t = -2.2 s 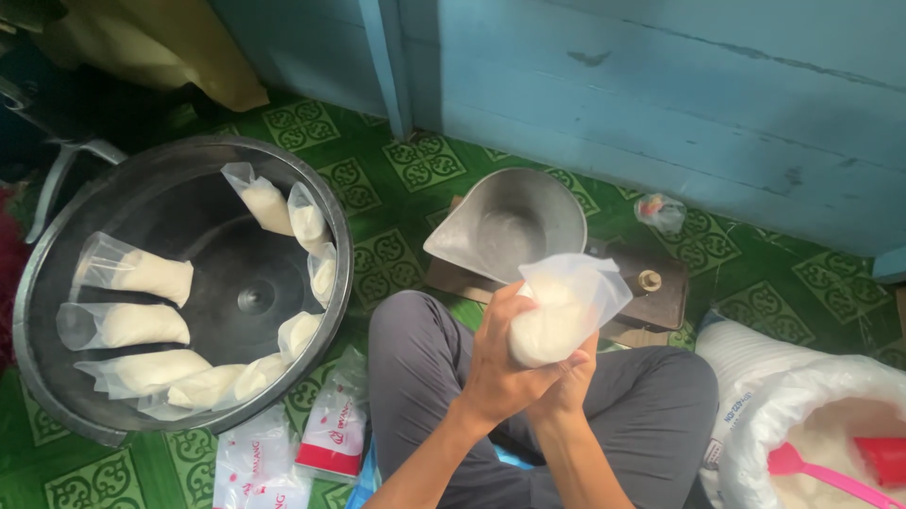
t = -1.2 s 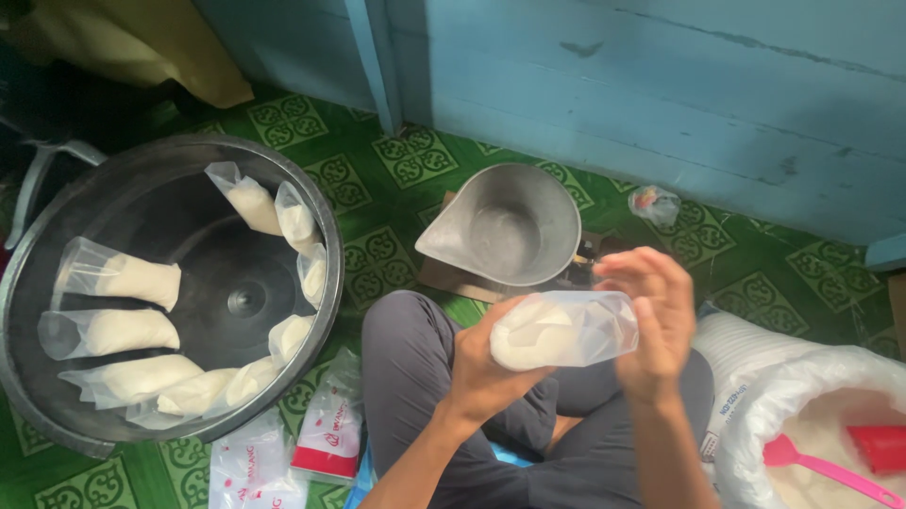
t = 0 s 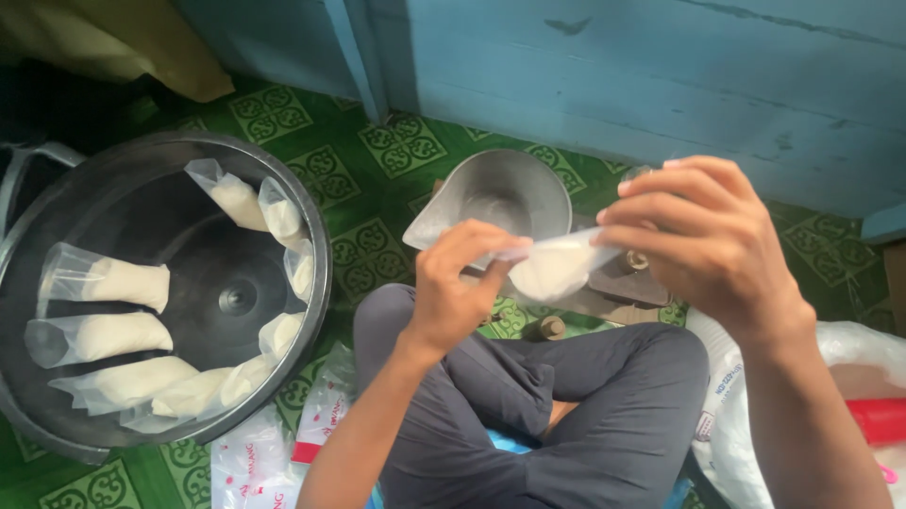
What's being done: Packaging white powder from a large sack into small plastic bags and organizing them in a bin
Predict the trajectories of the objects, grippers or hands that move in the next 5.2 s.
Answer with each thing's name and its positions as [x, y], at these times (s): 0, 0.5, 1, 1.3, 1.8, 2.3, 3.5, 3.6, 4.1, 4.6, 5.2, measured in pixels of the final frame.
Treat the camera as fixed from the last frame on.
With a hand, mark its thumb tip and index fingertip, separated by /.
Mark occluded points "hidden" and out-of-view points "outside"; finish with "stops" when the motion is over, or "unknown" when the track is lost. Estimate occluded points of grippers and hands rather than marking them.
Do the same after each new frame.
small clear plastic bag of white powder: [553, 264] [541, 214] [540, 221] [544, 226] [554, 233] [563, 231] [550, 231] stops
pink plastic spoon: [821, 441] [821, 441] [821, 441] [821, 441] [821, 441] [821, 441] [821, 441] [821, 441] [801, 434] [835, 462] [822, 415]
left hand: [519, 252]/[526, 249] [520, 206]/[525, 203] [526, 219]/[526, 214] [532, 234]/[537, 226] [557, 255]/[553, 220] [575, 248]/[560, 247] [617, 311]/[619, 298] [636, 348]/[641, 330] [601, 498]/[621, 451] [593, 505]/[615, 451] [586, 502]/[610, 450]
right hand: [610, 228]/[597, 236] [609, 163]/[578, 184] [592, 185]/[576, 199] [597, 199]/[581, 207] [608, 213]/[590, 217] [611, 220]/[601, 225] [646, 259]/[656, 252] [689, 288]/[699, 274] [806, 444]/[811, 443] outside/[837, 492] [813, 460]/[805, 427]

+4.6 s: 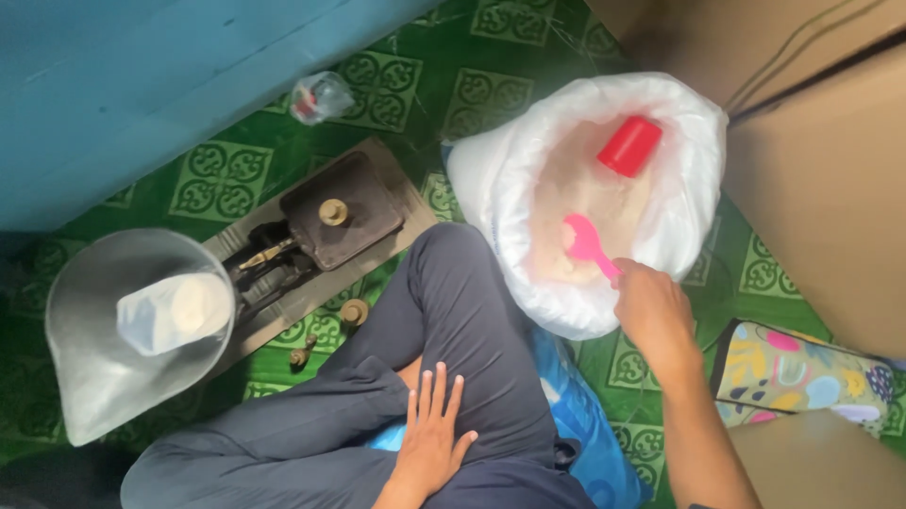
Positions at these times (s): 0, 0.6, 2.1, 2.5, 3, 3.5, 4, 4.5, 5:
pink plastic spoon: [592, 247] [568, 207] [622, 234] [628, 233] [609, 231] [449, 252] [199, 346] [147, 346] [118, 343]
left hand: [476, 432]/[460, 377] [473, 431]/[459, 377] [471, 428]/[422, 371] [472, 423]/[422, 370] [454, 407]/[421, 364] [447, 408]/[414, 366] [431, 410]/[406, 364] stops
right hand: [634, 293]/[611, 266] [585, 252]/[570, 223] [643, 273]/[647, 256] [646, 272]/[654, 254] [649, 267]/[653, 244] [512, 272]/[505, 240] [269, 337]/[255, 314] [194, 339]/[212, 308] [155, 330]/[182, 304]

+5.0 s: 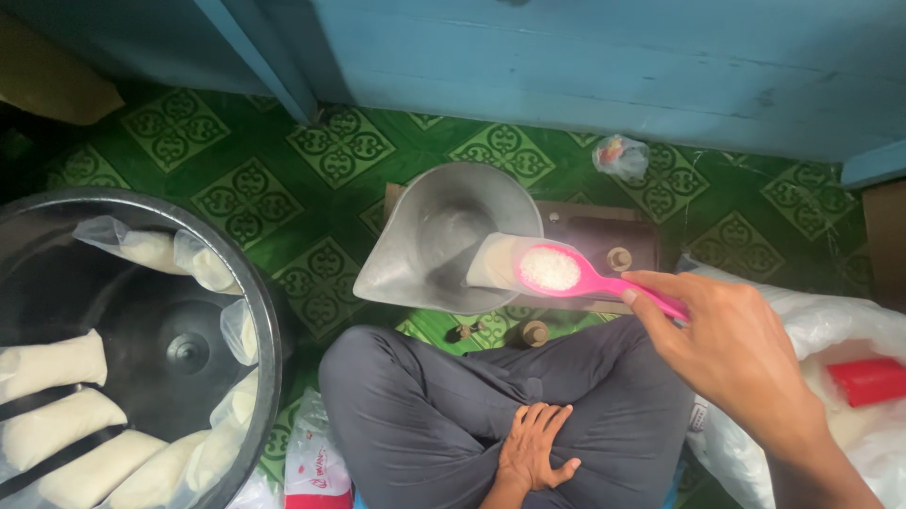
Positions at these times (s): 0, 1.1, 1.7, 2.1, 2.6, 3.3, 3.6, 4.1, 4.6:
pink plastic spoon: [587, 281] [551, 271] [569, 275] [594, 292] [776, 358] outside [857, 427] [806, 382] [861, 407]
left hand: [577, 461]/[569, 405] [577, 461]/[568, 406] [578, 461]/[569, 405] [577, 462]/[569, 408] [577, 464]/[571, 410] [589, 470]/[576, 417] stops
right hand: [634, 297]/[627, 282] [578, 281]/[584, 280] [606, 286]/[608, 289] [642, 309]/[632, 295] [826, 409]/[827, 385] outside [843, 463]/[852, 447] [788, 434]/[797, 400] [857, 454]/[853, 423]

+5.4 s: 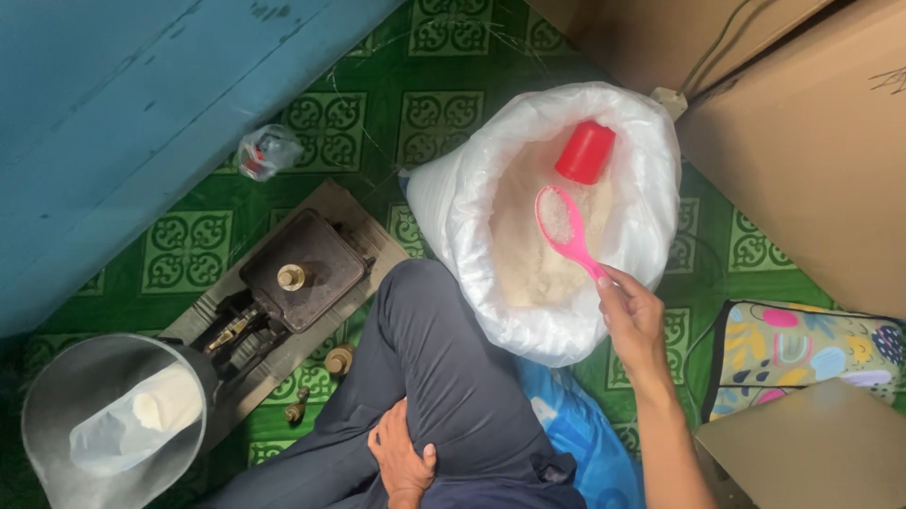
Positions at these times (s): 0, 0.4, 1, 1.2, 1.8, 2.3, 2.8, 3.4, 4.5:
pink plastic spoon: [571, 240] [570, 246] [438, 296] [338, 356] [136, 486] [68, 499] [62, 479] [89, 461] [97, 480]
left hand: [432, 440]/[407, 400] [431, 441]/[406, 401] [432, 443]/[403, 403] [428, 447]/[399, 406] [414, 452]/[391, 410] stops
right hand: [601, 280]/[596, 267] [593, 285]/[595, 266] [491, 320]/[482, 288] [391, 369]/[379, 334] [161, 498]/[155, 457] outside/[101, 466] [48, 491]/[90, 441] [121, 471]/[116, 453] [134, 500]/[132, 461]

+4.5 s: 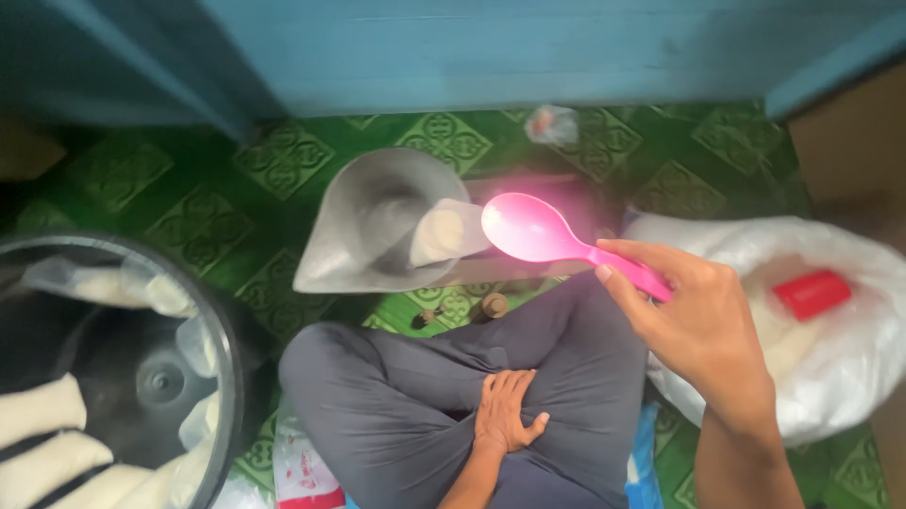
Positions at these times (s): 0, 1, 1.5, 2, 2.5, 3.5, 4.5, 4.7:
pink plastic spoon: [566, 243] [797, 353] [773, 321] [748, 335] [761, 325] [796, 349] [770, 291] [682, 285]
right hand: [604, 272]/[602, 249] [811, 400]/[802, 375] [784, 379]/[767, 348] [753, 379]/[747, 356] [769, 366]/[758, 341] [813, 401]/[804, 385] [820, 335]/[828, 304] [736, 324]/[738, 292]

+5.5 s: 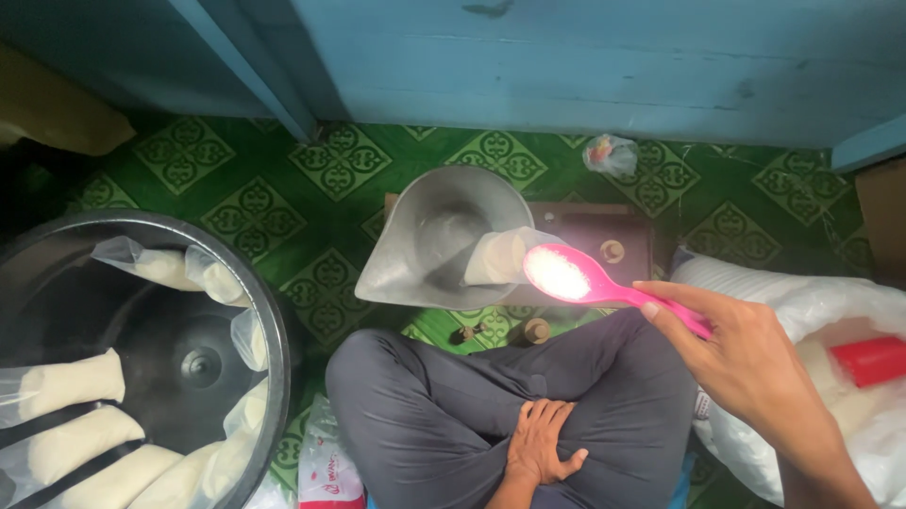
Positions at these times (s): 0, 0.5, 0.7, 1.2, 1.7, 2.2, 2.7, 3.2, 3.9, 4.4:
pink plastic spoon: [602, 287] [580, 268] [572, 263] [552, 258] [545, 254] [550, 261] [565, 268] [662, 307] [891, 414] [807, 412]
right hand: [647, 309]/[636, 292] [623, 283]/[614, 271] [616, 274]/[606, 268] [586, 259]/[582, 258] [580, 255]/[572, 259] [595, 263]/[582, 267] [605, 276]/[596, 265] [719, 343]/[707, 324] outside/[904, 447] [812, 454]/[801, 441]

